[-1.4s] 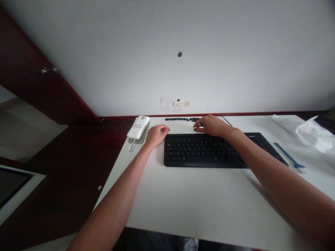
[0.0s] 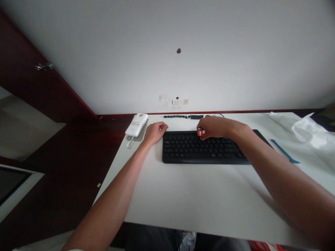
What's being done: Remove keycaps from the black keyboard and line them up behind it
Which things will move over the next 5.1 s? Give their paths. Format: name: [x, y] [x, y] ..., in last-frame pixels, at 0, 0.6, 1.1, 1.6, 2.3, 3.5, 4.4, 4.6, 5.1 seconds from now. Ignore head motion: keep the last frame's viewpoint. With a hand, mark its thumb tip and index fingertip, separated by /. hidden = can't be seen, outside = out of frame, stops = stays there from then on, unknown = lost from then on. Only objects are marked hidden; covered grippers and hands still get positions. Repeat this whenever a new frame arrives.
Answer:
black prying tool: [202, 129] [203, 126] [219, 121] [215, 119] [211, 119] [207, 122] [205, 125] [209, 128] [261, 132]
right hand: [203, 138]/[201, 137] [202, 135]/[200, 133] [218, 111]/[217, 114] [214, 109]/[211, 112] [202, 117]/[207, 126] [199, 118]/[203, 130] [196, 121]/[202, 132] [200, 123]/[206, 135] [252, 126]/[248, 131]

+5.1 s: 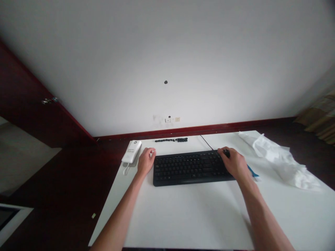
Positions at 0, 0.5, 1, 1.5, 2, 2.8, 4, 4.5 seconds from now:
black prying tool: [227, 153] [232, 158] [229, 158] [219, 151] [184, 143] [183, 144] [189, 156] [189, 157]
black keycap: hidden hidden hidden hidden hidden [180, 146] [183, 160] [183, 160]
left hand: [155, 152]/[155, 151] [166, 185]/[161, 162] [158, 182]/[156, 163] [151, 158]/[150, 152] [153, 150]/[153, 149] [154, 150]/[155, 150] stops
right hand: [220, 149]/[219, 152] [226, 155]/[225, 154] [222, 156]/[224, 158] [215, 150]/[212, 148] [184, 143]/[180, 140] [181, 145]/[181, 144] [186, 160]/[183, 160] [185, 160]/[183, 160]

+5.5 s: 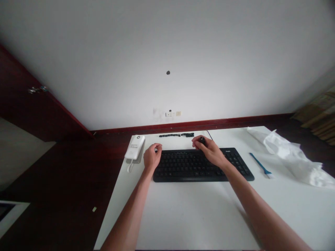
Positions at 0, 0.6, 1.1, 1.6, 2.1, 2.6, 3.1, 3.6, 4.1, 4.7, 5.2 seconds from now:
black prying tool: [202, 142] [200, 143] [194, 146] [194, 146] [194, 147] [193, 147] [195, 140] [190, 138] [192, 141] [196, 140] [209, 146]
black keycap: hidden hidden hidden hidden hidden hidden hidden hidden [189, 140] [192, 142] [198, 143]
right hand: [196, 142]/[194, 143] [190, 139]/[197, 147] [185, 143]/[192, 152] [185, 144]/[192, 153] [185, 144]/[191, 153] [185, 144]/[190, 154] [187, 137]/[190, 143] [190, 139]/[188, 134] [192, 142]/[190, 139] [193, 142]/[193, 139] [199, 145]/[197, 140]

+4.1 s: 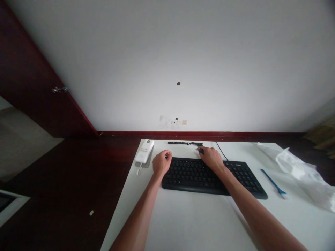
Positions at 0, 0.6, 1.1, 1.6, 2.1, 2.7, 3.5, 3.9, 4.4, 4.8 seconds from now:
black prying tool: [201, 151] [205, 150] [221, 157] [218, 158] [216, 160] [220, 159] [208, 161] [211, 160] [210, 162] [210, 163]
black keycap: [198, 149] [201, 151] [209, 153] [206, 156] [204, 160] [206, 160] [197, 164] stops
left hand: [170, 154]/[171, 154] [170, 154]/[171, 154] [170, 154]/[171, 155] [170, 154]/[172, 155] [170, 154]/[172, 155] [169, 154]/[171, 154] [196, 167]/[197, 166] [193, 164]/[194, 162] stops
right hand: [201, 152]/[199, 149] [202, 152]/[202, 149] [210, 155]/[208, 150] [209, 158]/[205, 155] [206, 162]/[204, 159] [207, 162]/[206, 160] [198, 160]/[201, 171] [200, 164]/[198, 163] stops

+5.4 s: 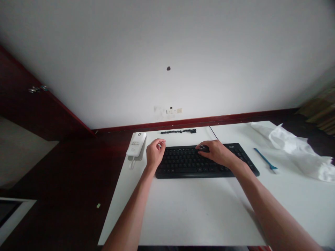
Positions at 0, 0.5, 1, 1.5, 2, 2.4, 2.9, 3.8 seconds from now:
black prying tool: [205, 149] [204, 149] [204, 149] [220, 137] [206, 138] [203, 139] [203, 140] [206, 142]
right hand: [200, 151]/[196, 149] [200, 152]/[197, 150] [200, 153]/[197, 150] [207, 134]/[214, 144] [195, 134]/[204, 144] [193, 136]/[201, 145] [192, 137]/[200, 148] [195, 137]/[202, 147]

